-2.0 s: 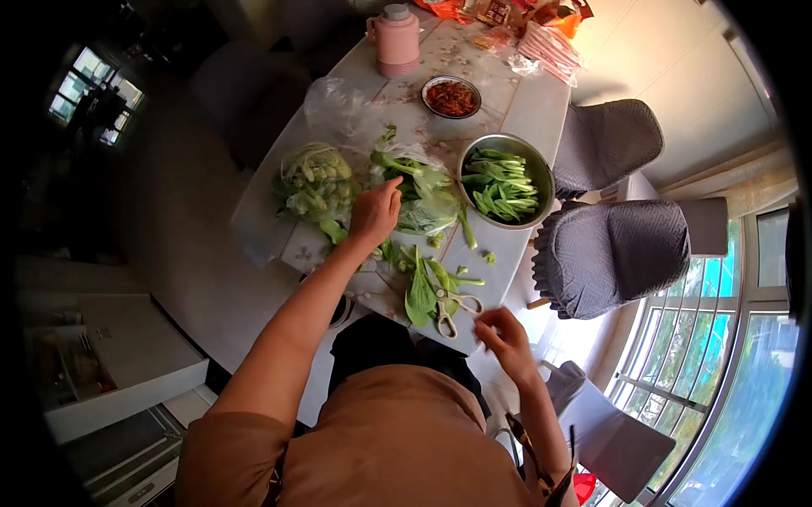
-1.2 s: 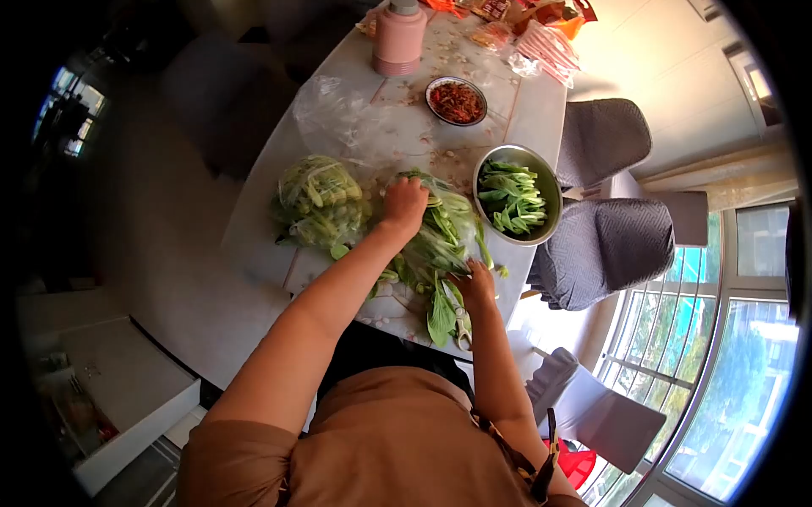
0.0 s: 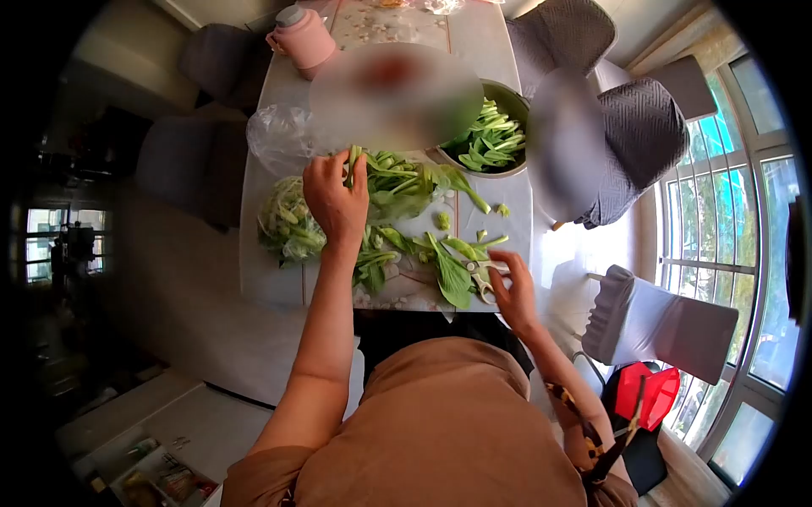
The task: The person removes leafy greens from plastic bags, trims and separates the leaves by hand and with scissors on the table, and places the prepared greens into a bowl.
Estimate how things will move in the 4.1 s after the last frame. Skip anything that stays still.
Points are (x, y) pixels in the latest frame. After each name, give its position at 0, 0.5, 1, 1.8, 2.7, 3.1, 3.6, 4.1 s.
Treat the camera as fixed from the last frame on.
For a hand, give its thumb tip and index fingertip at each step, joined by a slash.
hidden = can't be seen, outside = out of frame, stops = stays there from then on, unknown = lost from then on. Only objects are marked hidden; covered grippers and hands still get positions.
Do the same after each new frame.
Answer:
open clear plastic bag of bok choy: (395, 188) (381, 173) (384, 172) stops
left hand: (363, 157)/(349, 155) (390, 184)/(381, 174) (392, 192)/(382, 182) (395, 187)/(393, 169) (561, 322)/(572, 316) (569, 364)/(579, 360) (640, 473)/(638, 460) (614, 494)/(624, 494)
right hand: (493, 270)/(495, 253) (670, 458)/(664, 456) (639, 461)/(633, 452) (611, 439)/(605, 434) (608, 406)/(586, 411) (524, 382)/(509, 378) (515, 371)/(502, 366) (520, 368)/(507, 363)

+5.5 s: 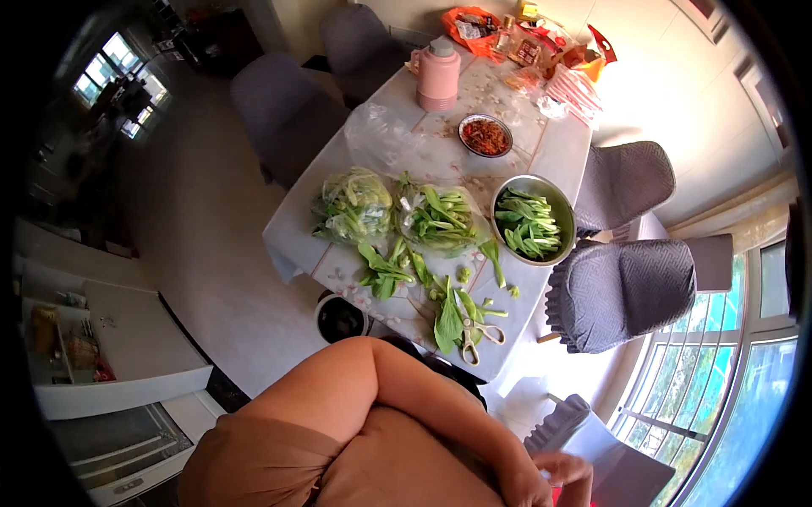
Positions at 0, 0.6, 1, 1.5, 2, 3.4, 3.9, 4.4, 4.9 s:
scissors with cream handles: (472, 332) (474, 326) (476, 333) (479, 331) (479, 333) (467, 350) (468, 352) (478, 323) (485, 314)
small bok choy bunch: hidden hidden hidden (445, 195) (398, 259) (442, 317) (434, 322) (427, 294) (436, 302)
left hand: outside (450, 233)/(448, 235) (453, 228)/(459, 219) (425, 171)/(424, 168) (385, 235)/(401, 232) (449, 314)/(451, 307) (443, 307)/(445, 314) (420, 269)/(436, 263) (430, 272)/(446, 272)
right hand: (531, 485)/(517, 476) (466, 338)/(471, 335) (476, 350)/(485, 341) (474, 347)/(484, 335) (478, 350)/(481, 339) (459, 358)/(469, 344) (459, 355)/(473, 349) (482, 342)/(494, 321) (473, 299)/(467, 300)

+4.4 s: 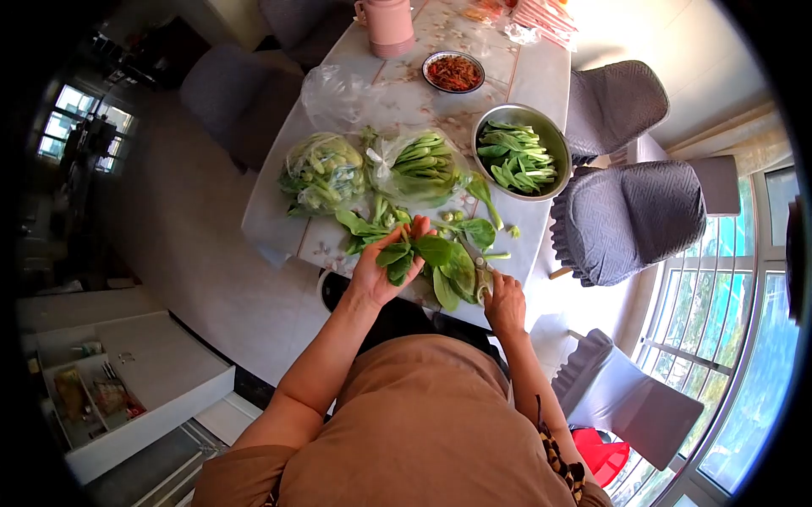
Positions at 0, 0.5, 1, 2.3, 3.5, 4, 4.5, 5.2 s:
scissors with cream handles: (481, 271) (484, 263) (482, 264) (488, 271) (483, 297) (462, 306) stops
small bok choy bunch: (412, 253) (425, 261) (415, 253) (377, 239) (394, 269) (415, 286) stops
left hand: (399, 228)/(416, 218) (412, 229)/(430, 225) (396, 218)/(407, 216) (373, 231)/(375, 225) (399, 233)/(413, 237) (434, 272)/(438, 274) (431, 274)/(436, 273) (432, 270)/(434, 279)
right hand: (487, 293)/(496, 268) (465, 250)/(460, 252) (492, 250)/(489, 251) (493, 295)/(495, 291) (466, 310)/(478, 297) (445, 310)/(463, 296) (442, 316)/(462, 305) (444, 315)/(460, 312)

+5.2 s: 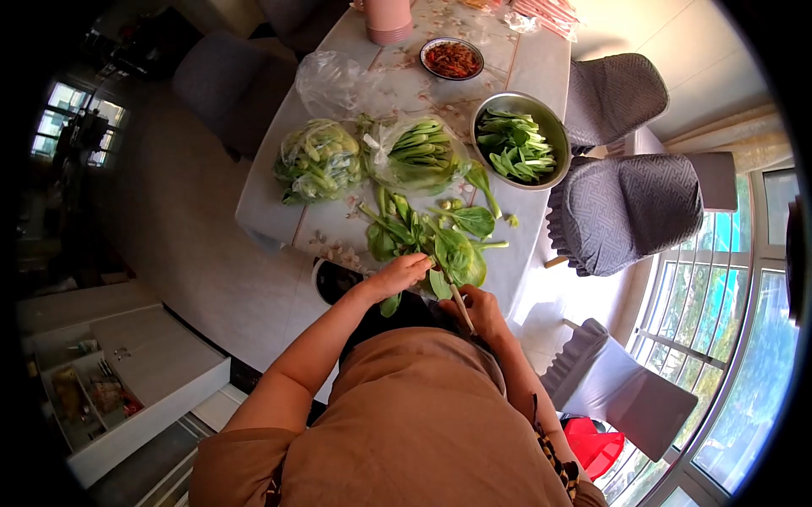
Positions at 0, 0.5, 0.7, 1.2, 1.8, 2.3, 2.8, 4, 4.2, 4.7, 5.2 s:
scissors with cream handles: (457, 298) (466, 254) (467, 255) (467, 266) (477, 267) (472, 268) (484, 281) (460, 278) (465, 258) (477, 259) (479, 261)
small bok choy bunch: (412, 280) (410, 252) (401, 252) (391, 248) (404, 229) (387, 232) (395, 242) (413, 268) (417, 266) (417, 265) (449, 165)
left hand: (431, 260)/(433, 268) (389, 210)/(393, 216) (388, 210)/(390, 216) (375, 211)/(399, 207) (418, 219)/(400, 225) (376, 197)/(384, 200) (385, 206)/(399, 208) (423, 231)/(423, 244) (414, 222)/(420, 237) (422, 226)/(423, 230) (474, 144)/(471, 149)
right hand: (443, 305)/(459, 302) (473, 280)/(482, 258) (471, 276)/(480, 256) (466, 260)/(460, 257) (479, 284)/(486, 277) (476, 280)/(485, 270) (476, 285)/(492, 282) (453, 287)/(466, 275) (470, 280)/(479, 260) (458, 266)/(466, 256) (478, 269)/(486, 259)

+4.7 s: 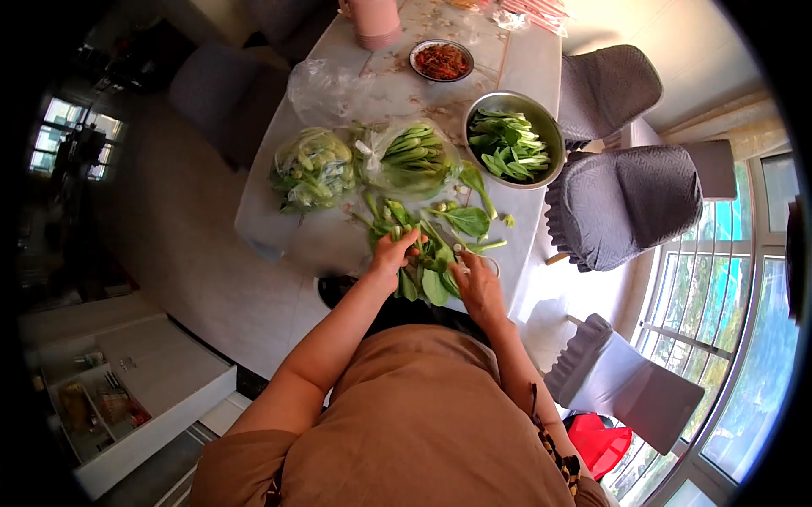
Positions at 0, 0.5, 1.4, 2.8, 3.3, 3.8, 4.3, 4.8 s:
scissors with cream handles: (472, 261) (475, 262) (481, 263) (470, 260) (477, 279) (476, 279) (468, 284) (463, 294)
open clear plastic bag of bok choy: (409, 157) (409, 157) (409, 157) (412, 163) (433, 152) (417, 153) stops
small bok choy bunch: (414, 269) (439, 169) (492, 116) stops
large leafy bok choy bunch: hidden hidden hidden hidden (418, 139) (376, 128) (401, 247) (410, 270)
left hand: (417, 230)/(418, 234) (462, 147)/(461, 152) (404, 124)/(409, 123) (401, 166)/(403, 152) (411, 134)/(404, 117) (323, 111)/(351, 89) (410, 232)/(416, 221) (426, 264)/(429, 263)
right hand: (454, 268)/(462, 259) (475, 271)/(481, 260) (493, 281)/(495, 277) (476, 277)/(477, 268) (484, 295)/(491, 283) (476, 281)/(468, 291) (464, 301)/(458, 287) (451, 309)/(462, 286)

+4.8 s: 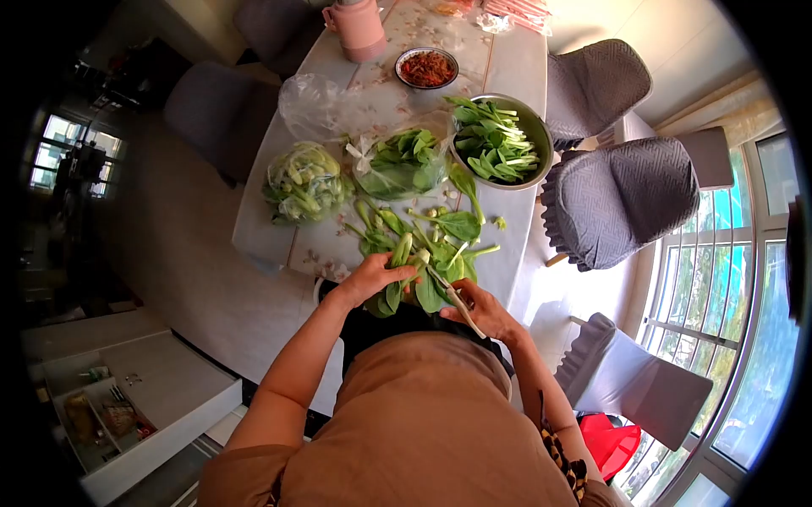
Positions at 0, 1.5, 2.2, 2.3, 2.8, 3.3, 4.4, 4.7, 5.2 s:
scissors with cream handles: (454, 298) (446, 305) (455, 286) (461, 268) (467, 261) (483, 269) stops
large leafy bok choy bunch: (400, 276) (406, 286) (387, 272) (386, 264) (393, 254) (403, 252) (434, 268) (431, 266) (435, 257)
left hand: (415, 270)/(418, 269) (416, 284)/(406, 271) (404, 259)/(406, 259) (390, 241)/(401, 241) (371, 230)/(408, 213) (384, 237)/(424, 219) (394, 215)/(430, 238) (415, 248)/(422, 239) (439, 277)/(426, 267)
right hand: (441, 314)/(454, 291) (432, 310)/(439, 306) (445, 290)/(461, 276) (459, 282)/(473, 263) (475, 279)/(484, 258) (426, 269)/(440, 247) (450, 250)/(427, 246) (450, 246)/(427, 245) (441, 244)/(430, 236)

